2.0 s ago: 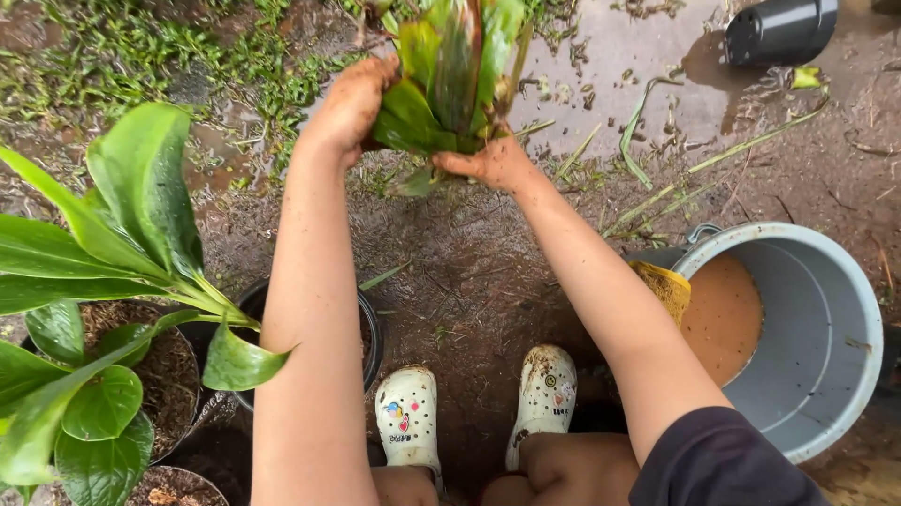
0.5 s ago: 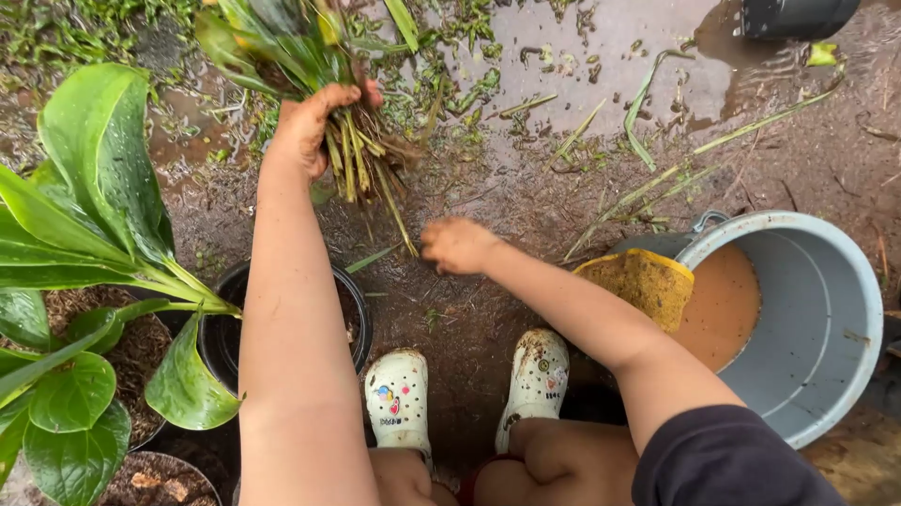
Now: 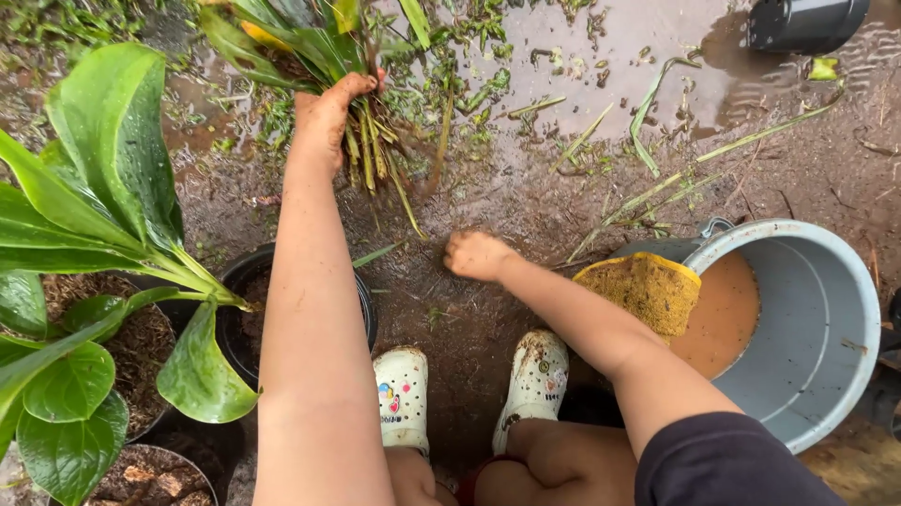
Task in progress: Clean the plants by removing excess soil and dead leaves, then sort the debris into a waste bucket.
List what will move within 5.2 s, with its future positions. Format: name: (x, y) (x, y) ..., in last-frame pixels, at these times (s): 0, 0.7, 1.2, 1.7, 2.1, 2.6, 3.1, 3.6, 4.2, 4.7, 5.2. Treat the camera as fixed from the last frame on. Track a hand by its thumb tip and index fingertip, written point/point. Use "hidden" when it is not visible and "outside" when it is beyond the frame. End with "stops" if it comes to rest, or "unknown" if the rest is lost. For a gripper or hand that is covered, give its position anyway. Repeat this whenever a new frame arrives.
bunch of cut leaves and stalks: (335, 73) (341, 78) (349, 79) (354, 73) (420, 81) (395, 84) (371, 83) (367, 83) (357, 91) (329, 92) (344, 108)
left hand: (372, 84)/(304, 94) (379, 88)/(319, 88) (383, 88)/(321, 89) (391, 84)/(351, 83) (466, 64)/(433, 69) (432, 69)/(435, 70) (409, 51)/(412, 81) (404, 48)/(407, 83) (404, 98)/(369, 101) (389, 74)/(346, 100) (388, 109)/(362, 124)
right hand: (475, 270)/(466, 262) (460, 275)/(446, 278) (469, 273)/(446, 274) (492, 159)/(489, 187) (485, 58)/(482, 54) (522, 102)/(530, 99) (445, 324)/(419, 310) (457, 289)/(443, 290) (499, 119)/(502, 129) (468, 91)/(465, 91) (463, 157)/(472, 136)

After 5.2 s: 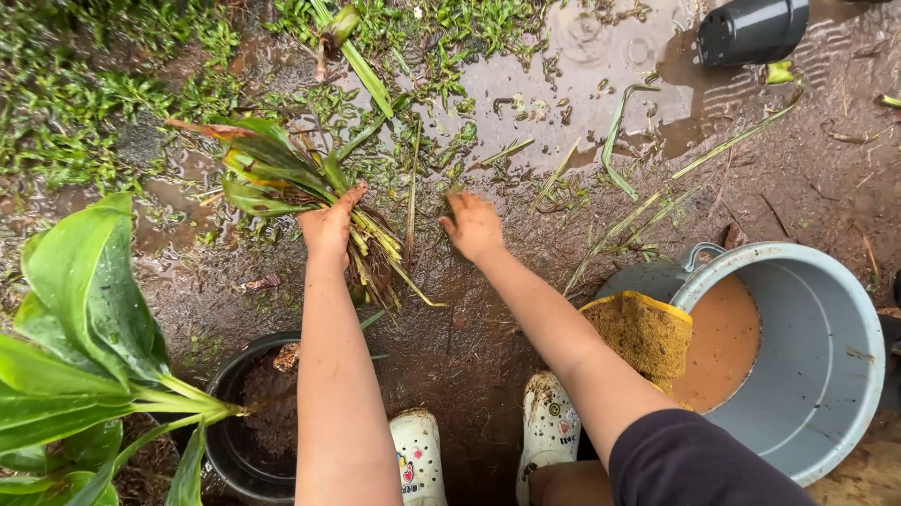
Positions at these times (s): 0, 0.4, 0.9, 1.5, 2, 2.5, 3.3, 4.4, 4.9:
bunch of cut leaves and stalks: (317, 194) (322, 193) (319, 192) (358, 197) (366, 188) (305, 191) (307, 189) (375, 180) (389, 183)
thin yellow-green stalk: (558, 170) (558, 170) (558, 170) (558, 170) (558, 170) (558, 170) (558, 170) (558, 170) (536, 154)
left hand: (360, 189)/(337, 204) (362, 191)/(348, 209) (373, 188)/(352, 204) (387, 193)/(379, 200) (398, 195)/(364, 208) (355, 200)/(332, 214) (353, 212)/(345, 232) (406, 186)/(399, 191) (422, 186)/(402, 201)
right hand: (441, 219)/(447, 196) (443, 213)/(444, 207) (450, 224)/(448, 223) (403, 190)/(408, 178) (415, 208)/(419, 181) (483, 198)/(492, 189) (411, 238)/(407, 239) (545, 184)/(565, 170) (534, 192)/(532, 185)

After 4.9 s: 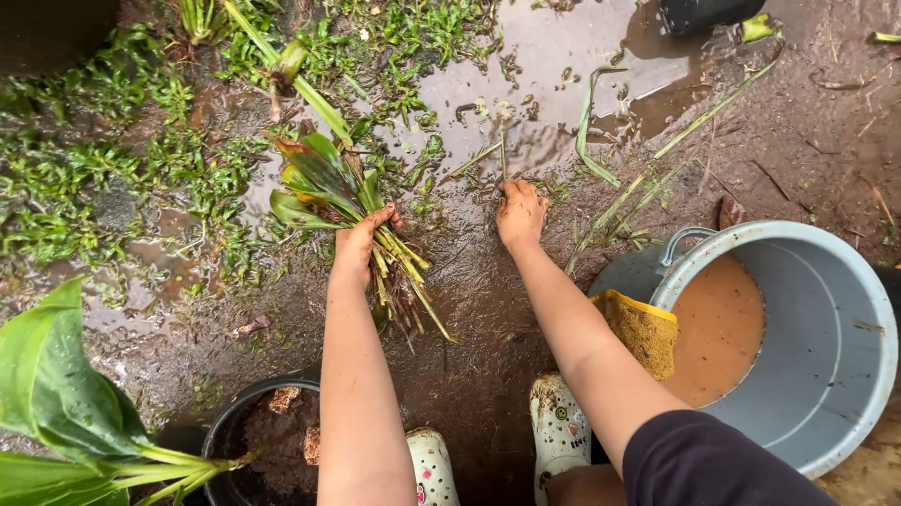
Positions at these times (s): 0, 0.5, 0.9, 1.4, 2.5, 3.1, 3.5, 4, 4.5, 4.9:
bunch of cut leaves and stalks: (352, 214) (310, 212) (295, 231) (340, 232) outside outside (179, 117) (121, 125) (73, 82) (73, 82)
large black bucket: (49, 25) (49, 25) (49, 25) (49, 25) (49, 25) (49, 25) outside outside outside outside
long green leaf stalk: (296, 82) (296, 82) (296, 82) (296, 82) (296, 82) (296, 82) (296, 82) (301, 66) (307, 51) (311, 40)
left hand: (383, 213)/(369, 228) (335, 217)/(324, 230) (324, 217)/(324, 225) (352, 219)/(349, 226) unknown
right hand: (504, 199)/(501, 192) (379, 209)/(368, 191) (453, 204)/(451, 197) (443, 188)/(438, 182) (398, 80)/(394, 62) outside (80, 4)/outside outside (267, 97)/(278, 66) (324, 24)/(337, 35)

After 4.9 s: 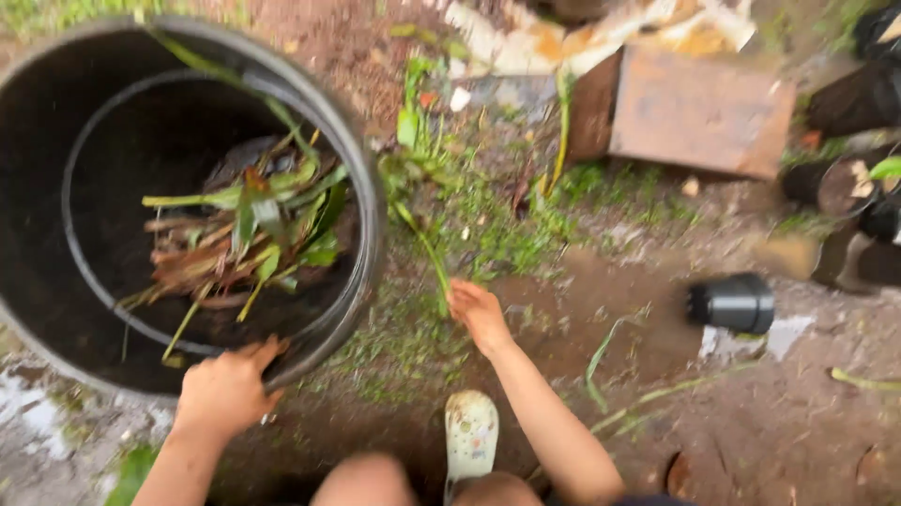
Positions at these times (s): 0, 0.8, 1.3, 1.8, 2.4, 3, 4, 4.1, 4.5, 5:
large black bucket: (176, 208) (163, 215) (167, 222) (174, 228) (174, 226) (175, 228) (220, 242) (222, 240) (213, 234) (212, 229)
long green leaf stalk: (427, 250) (304, 306) stops
short thick green stem piece: (410, 222) (410, 222) (410, 222) (456, 177) (255, 256) (255, 256) hidden hidden hidden hidden
left hand: (277, 397)/(278, 343) (272, 396)/(272, 342) (266, 397)/(270, 344) (269, 397)/(267, 349) (273, 394)/(270, 344) (266, 397)/(267, 344) (368, 367)/(359, 318) (372, 368)/(364, 318) (374, 363)/(364, 318) (373, 359)/(362, 317)
right hand: (451, 296)/(452, 281) (426, 219)/(423, 199) (441, 230)/(420, 199) (434, 196)/(429, 198) (426, 169)/(427, 158) (434, 189)/(413, 166) (346, 250)/(331, 194) (368, 235)/(350, 188) (423, 241)/(414, 219) (431, 244)/(428, 219)

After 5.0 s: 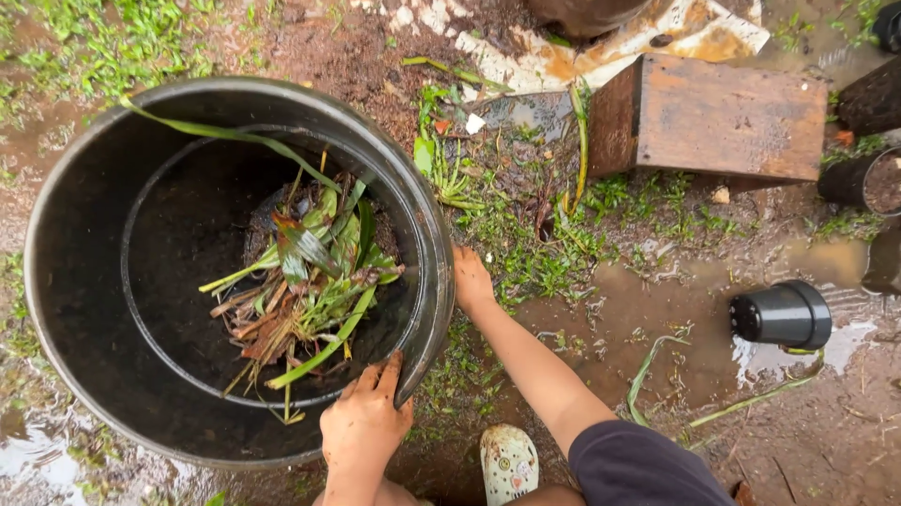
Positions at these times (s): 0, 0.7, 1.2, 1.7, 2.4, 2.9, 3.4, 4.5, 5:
large black bucket: (239, 271) (247, 271) (236, 259) (236, 257) (232, 264) (235, 264) (236, 256) (241, 267) (134, 362)
left hand: (409, 400)/(396, 354) (408, 398)/(398, 357) (407, 398)/(395, 358) (409, 397)/(393, 361) (407, 394)/(395, 360) (408, 394)/(396, 359) (408, 394)/(393, 360) (172, 444)/(115, 441) unknown
right hand: (459, 272)/(454, 246) (447, 291)/(449, 303) (472, 290)/(463, 309) (476, 221)/(479, 249) (455, 272)/(460, 264) (458, 282)/(460, 294) (517, 260)/(500, 294) (395, 298)/(422, 242) (209, 340)/(269, 270)

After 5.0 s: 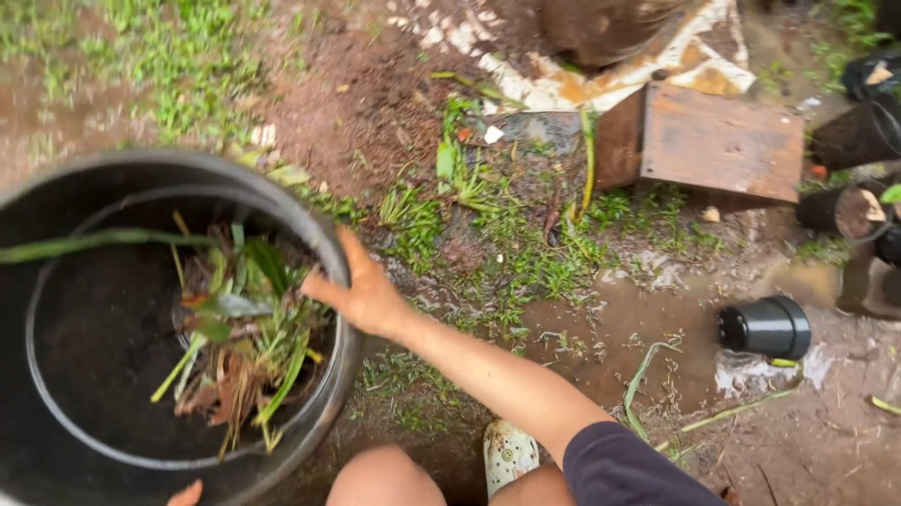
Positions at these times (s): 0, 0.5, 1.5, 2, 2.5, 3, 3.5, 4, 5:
large black bucket: (158, 337) (172, 341) (128, 330) (191, 289) stops
tuft of green stems: (405, 211) (405, 211) (405, 211) (405, 211) (412, 213) (417, 214) (421, 206) (295, 178) (266, 244)
right hand: (296, 276)/(332, 232) (293, 217)/(301, 188) (409, 238)/(413, 233) (470, 194)/(473, 183) (462, 182)/(469, 149) (463, 145)/(496, 119) (455, 95)/(446, 59) (334, 44)/(320, 20) (480, 192)/(478, 173)

